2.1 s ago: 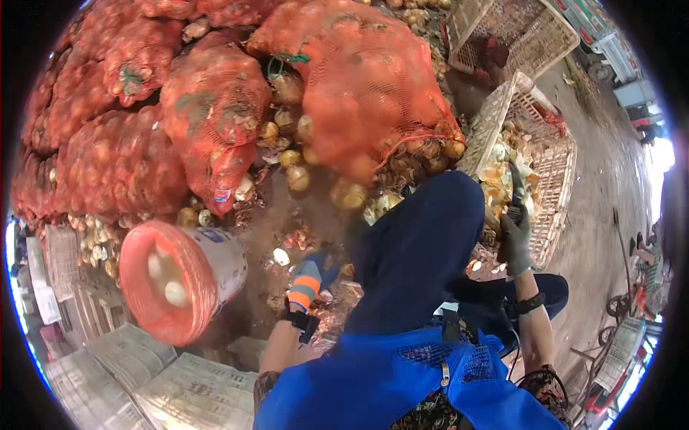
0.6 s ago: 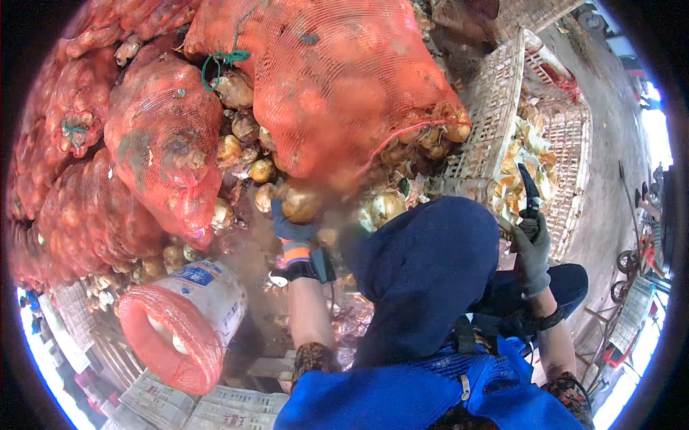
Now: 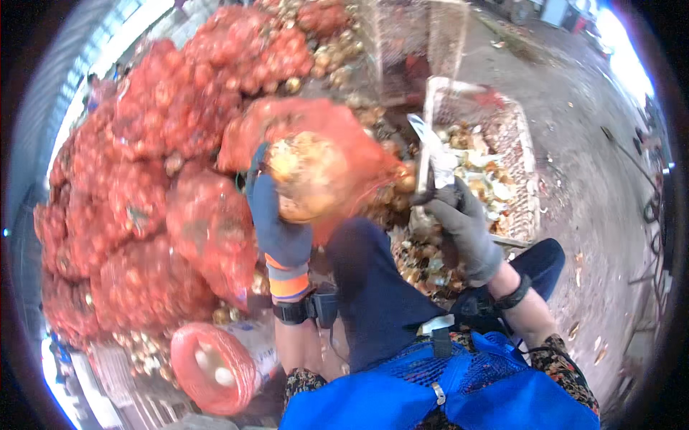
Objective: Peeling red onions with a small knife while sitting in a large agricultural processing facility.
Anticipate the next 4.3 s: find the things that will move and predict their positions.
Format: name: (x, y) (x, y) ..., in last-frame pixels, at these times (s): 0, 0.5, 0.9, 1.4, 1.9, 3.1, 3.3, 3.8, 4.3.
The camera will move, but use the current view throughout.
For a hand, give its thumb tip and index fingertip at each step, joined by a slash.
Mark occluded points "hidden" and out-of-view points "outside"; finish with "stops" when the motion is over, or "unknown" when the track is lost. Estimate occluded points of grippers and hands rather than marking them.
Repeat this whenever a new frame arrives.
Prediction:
large yellow onion: (306, 176) (475, 235) (449, 245) (423, 245) (413, 232) (398, 210) (427, 229) (429, 240) (439, 254)
small knife with wooden handle: (436, 159) (481, 189) (515, 215) (494, 262) (472, 264) (464, 259) (468, 265) (467, 278) (428, 290)
left hand: (293, 190)/(270, 161) (461, 245)/(453, 209) (411, 227)/(449, 214) (396, 245)/(404, 214) (404, 247)/(384, 212) (382, 222)/(379, 202) (403, 217)/(412, 203) (416, 243)/(416, 218) (416, 269)/(438, 245)
right hand: (437, 199)/(431, 186) (516, 228)/(488, 211) (514, 253)/(512, 231) (509, 293)/(506, 267) (472, 291)/(461, 277) (458, 275)/(454, 281) (462, 281)/(457, 279) (465, 295)/(466, 276) (452, 298)/(446, 282)

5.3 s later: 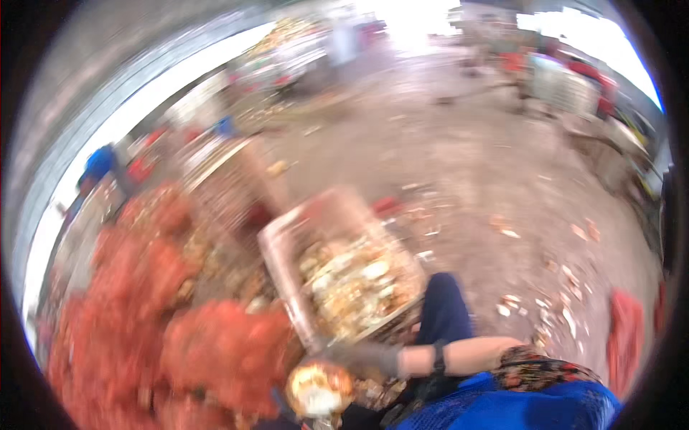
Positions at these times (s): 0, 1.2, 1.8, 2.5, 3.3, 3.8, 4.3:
large yellow onion: (320, 389) (348, 370) (328, 368) (336, 365) stops
small knife with wooden handle: hidden (358, 346) (342, 349) (357, 355) (360, 351) (353, 346) (355, 352)
left hand: (352, 321)/(366, 306) (338, 375)/(332, 362) (309, 370)/(321, 357) (318, 370)/(327, 359) (319, 360)/(327, 356) (320, 360)/(324, 357) (313, 366)/(324, 356)
right hand: (344, 364)/(331, 353) (359, 373)/(352, 363) (350, 358)/(343, 346) (378, 364)/(370, 351) (379, 362)/(371, 349) (370, 358)/(360, 349) (365, 361)/(359, 350)

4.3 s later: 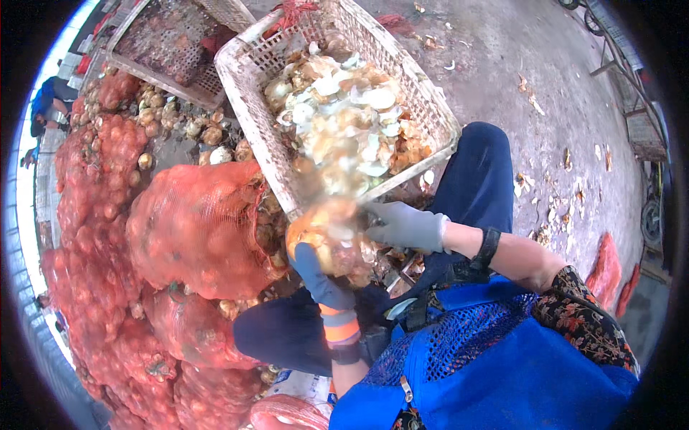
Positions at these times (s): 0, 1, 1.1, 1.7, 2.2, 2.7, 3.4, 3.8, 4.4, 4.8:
large yellow onion: (325, 239) (383, 334) (384, 329) (310, 250) (298, 265) (286, 293) (279, 257) (293, 249) (306, 313) (358, 314)
small knife with wooden handle: (355, 220) (297, 178) (310, 117) (331, 176) (347, 208) (369, 323) (311, 302) (318, 275) (402, 276) (353, 293)
left hand: (299, 249)/(312, 225) (337, 343)/(379, 291) (323, 337)/(373, 292) (255, 294)/(249, 243) (334, 274)/(268, 270) (271, 346)/(244, 285) (287, 297)/(258, 263) (291, 300)/(294, 238) (294, 343)/(266, 289) (325, 358)/(345, 290)
right hand: (369, 237)/(360, 217) (368, 262)/(340, 238) (346, 177)/(332, 159) (350, 205)/(309, 208) (363, 267)/(348, 228) (419, 362)/(400, 329) (331, 342)/(332, 311) (339, 302)/(337, 272) (441, 276)/(421, 268) (392, 320)/(365, 273)

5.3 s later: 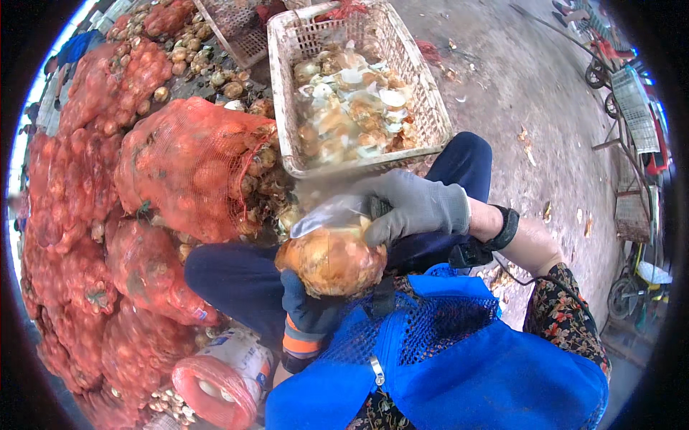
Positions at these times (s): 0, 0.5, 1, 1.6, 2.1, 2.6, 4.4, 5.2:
large yellow onion: (332, 254) (336, 268) (345, 275) (321, 262) (273, 234) (284, 221) (311, 215) (330, 263)
small knife with wooden handle: (339, 210) (335, 245) (340, 270) (357, 220) (376, 163) (308, 164) (335, 157) (334, 235)
left hand: (275, 273)/(325, 237) (287, 270)/(336, 248) (316, 260)/(338, 245) (294, 270)/(301, 233) (237, 262)/(264, 218) (232, 252)/(263, 203) (303, 231)/(264, 194) (300, 278)/(319, 226)
right hand: (364, 252)/(356, 213) (366, 275)/(355, 235) (380, 289)/(351, 248) (384, 307)/(373, 267) (397, 166)/(386, 162) (336, 211)/(342, 141) (341, 175)/(324, 174) (382, 275)/(335, 220)

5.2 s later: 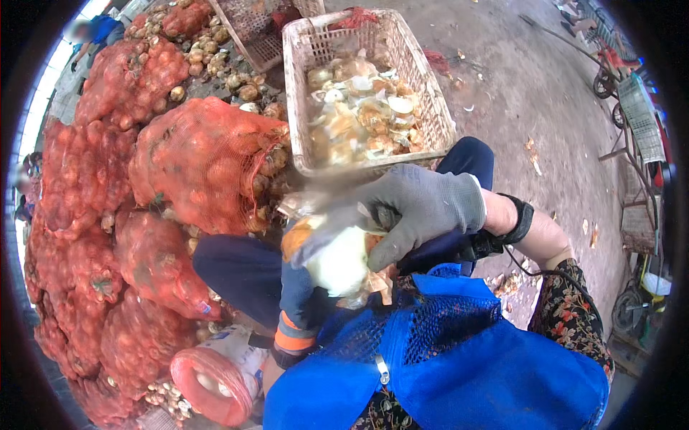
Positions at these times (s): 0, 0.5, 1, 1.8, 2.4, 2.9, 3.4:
large yellow onion: (332, 254) (335, 239) (311, 230) (318, 232) (336, 231) (301, 227) (280, 190)
small knife with wooden handle: (336, 226) (332, 246) (356, 285) (341, 201) (339, 219) (370, 278) (364, 142)
left hand: (302, 264)/(324, 220) (285, 242)/(317, 220) (263, 244)/(290, 207) (298, 240)/(289, 207) (291, 235)/(319, 201) (314, 243)/(272, 209) (317, 184)/(249, 167)
right hand: (380, 265)/(338, 212) (372, 259)/(365, 226) (398, 284)/(390, 273) (354, 241)/(364, 215) (364, 229)/(372, 207) (398, 284)/(397, 249) (369, 167)/(371, 149)

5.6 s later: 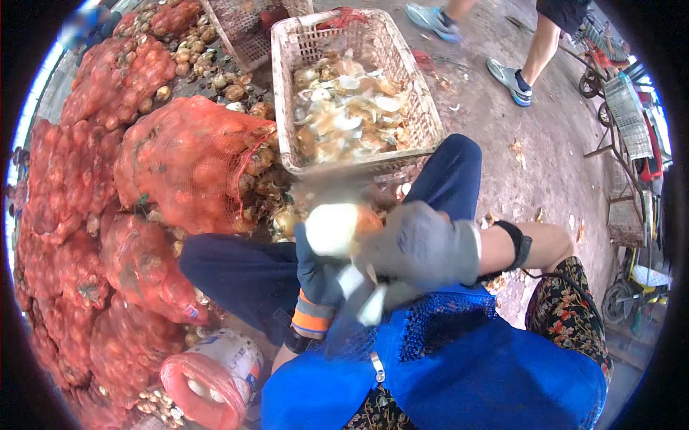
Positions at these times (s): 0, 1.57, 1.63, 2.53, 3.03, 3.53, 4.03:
large yellow onion: (340, 229) (335, 239) (327, 232) (321, 241) (285, 225) (284, 185) (311, 206)
small knife with wooden handle: (357, 288) (354, 244) (358, 256) (335, 237) (379, 174) (335, 142) (347, 181)
left hand: (298, 235)/(329, 210) (287, 242)/(329, 219) (291, 241)/(327, 219) (346, 246)/(339, 226) (323, 258)/(266, 229) (303, 193)/(251, 163) (258, 206)/(291, 164)
right hand: (384, 286)/(378, 256) (377, 256)/(378, 223) (375, 273)/(371, 232) (355, 251)/(364, 214) (386, 181)/(403, 148) (342, 152)/(329, 153) (361, 214)/(359, 176)

